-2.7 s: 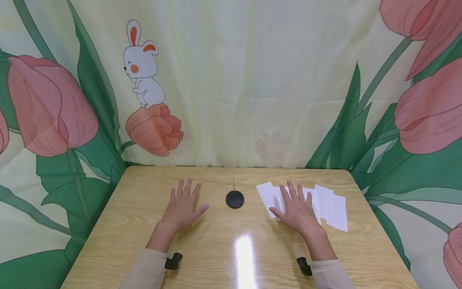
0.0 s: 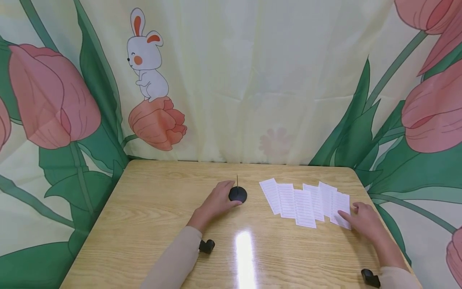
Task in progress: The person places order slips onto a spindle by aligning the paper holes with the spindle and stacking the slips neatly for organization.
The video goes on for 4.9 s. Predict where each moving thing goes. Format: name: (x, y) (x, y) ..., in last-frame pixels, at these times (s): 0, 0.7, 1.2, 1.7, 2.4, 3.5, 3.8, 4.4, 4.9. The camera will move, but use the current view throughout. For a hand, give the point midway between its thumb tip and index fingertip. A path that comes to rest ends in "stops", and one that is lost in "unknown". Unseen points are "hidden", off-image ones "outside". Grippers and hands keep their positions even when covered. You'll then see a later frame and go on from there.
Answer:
white printed order slip: (341, 210) (341, 208) (341, 209) (342, 209) (341, 207) (339, 200) (332, 197) (312, 191) (299, 184)
right hand: (351, 210) (352, 218) (353, 220) (352, 220) (352, 220) (355, 209) (348, 206) (327, 199) (313, 191)

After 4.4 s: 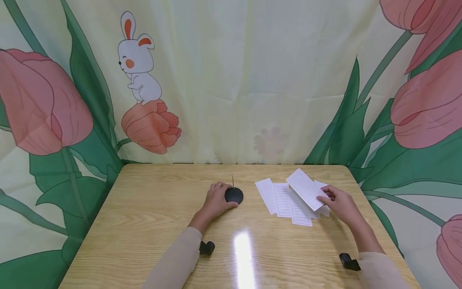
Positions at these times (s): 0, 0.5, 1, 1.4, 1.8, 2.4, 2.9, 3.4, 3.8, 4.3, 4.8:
white printed order slip: (307, 189) (294, 183) (284, 176) (277, 172) (266, 171) (257, 171) (254, 171) (254, 176) stops
left hand: (238, 196) (236, 194) (233, 184) (233, 176) (235, 166) (237, 161) (236, 165) (236, 169) stops
right hand: (321, 197) (308, 189) (300, 180) (292, 177) (282, 174) (272, 174) (269, 175) (268, 179) stops

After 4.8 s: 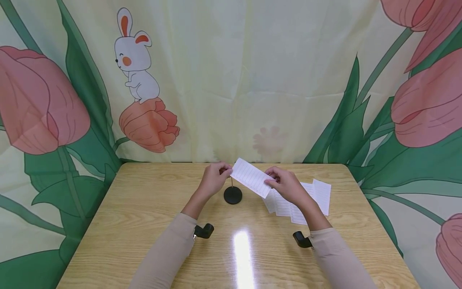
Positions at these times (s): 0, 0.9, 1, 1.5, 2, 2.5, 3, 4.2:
white printed order slip: (253, 177) (253, 179) (253, 180) (252, 182) (251, 187) (250, 194) (248, 201) (248, 204)
left hand: (235, 171) (234, 172) (234, 172) (234, 174) (235, 179) (235, 184) (236, 189) (234, 190)
right hand: (267, 180) (266, 182) (266, 182) (266, 185) (266, 190) (263, 199) (260, 209) (264, 212)

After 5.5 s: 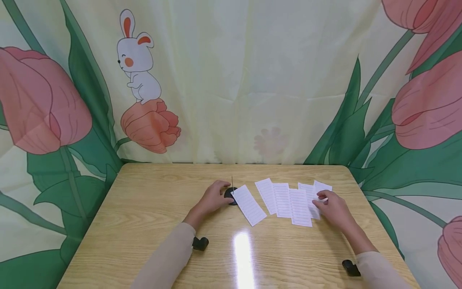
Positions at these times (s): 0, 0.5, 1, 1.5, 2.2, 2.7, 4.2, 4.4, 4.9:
white printed order slip: (323, 191) (323, 191) (323, 197) (323, 196) (323, 197) (325, 197) (329, 188) (328, 185) (319, 178)
right hand: (319, 200) (330, 201) (332, 205) (332, 208) (337, 208) (339, 208) (344, 199) (344, 196) (334, 189)

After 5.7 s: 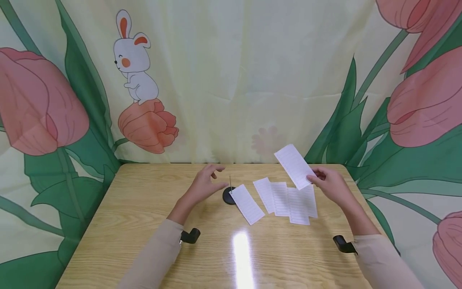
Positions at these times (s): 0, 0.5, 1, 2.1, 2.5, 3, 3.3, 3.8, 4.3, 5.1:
white printed order slip: (295, 167) (283, 166) (271, 167) (255, 171) (252, 175) (250, 178) (250, 180) (250, 181) stops
left hand: (229, 177) (235, 166) (241, 157) (237, 161) (234, 166) (232, 170) (232, 171) (232, 174) stops
right hand: (310, 176) (300, 172) (288, 172) (270, 177) (266, 182) (264, 185) stops

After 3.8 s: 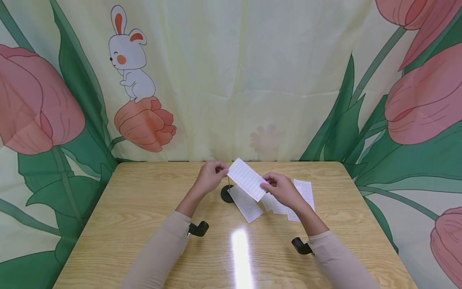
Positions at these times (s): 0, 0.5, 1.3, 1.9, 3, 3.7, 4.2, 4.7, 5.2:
white printed order slip: (248, 179) (248, 180) (248, 182) (247, 186) (245, 199) stops
left hand: (230, 172) (230, 172) (230, 174) (230, 177) (231, 187) stops

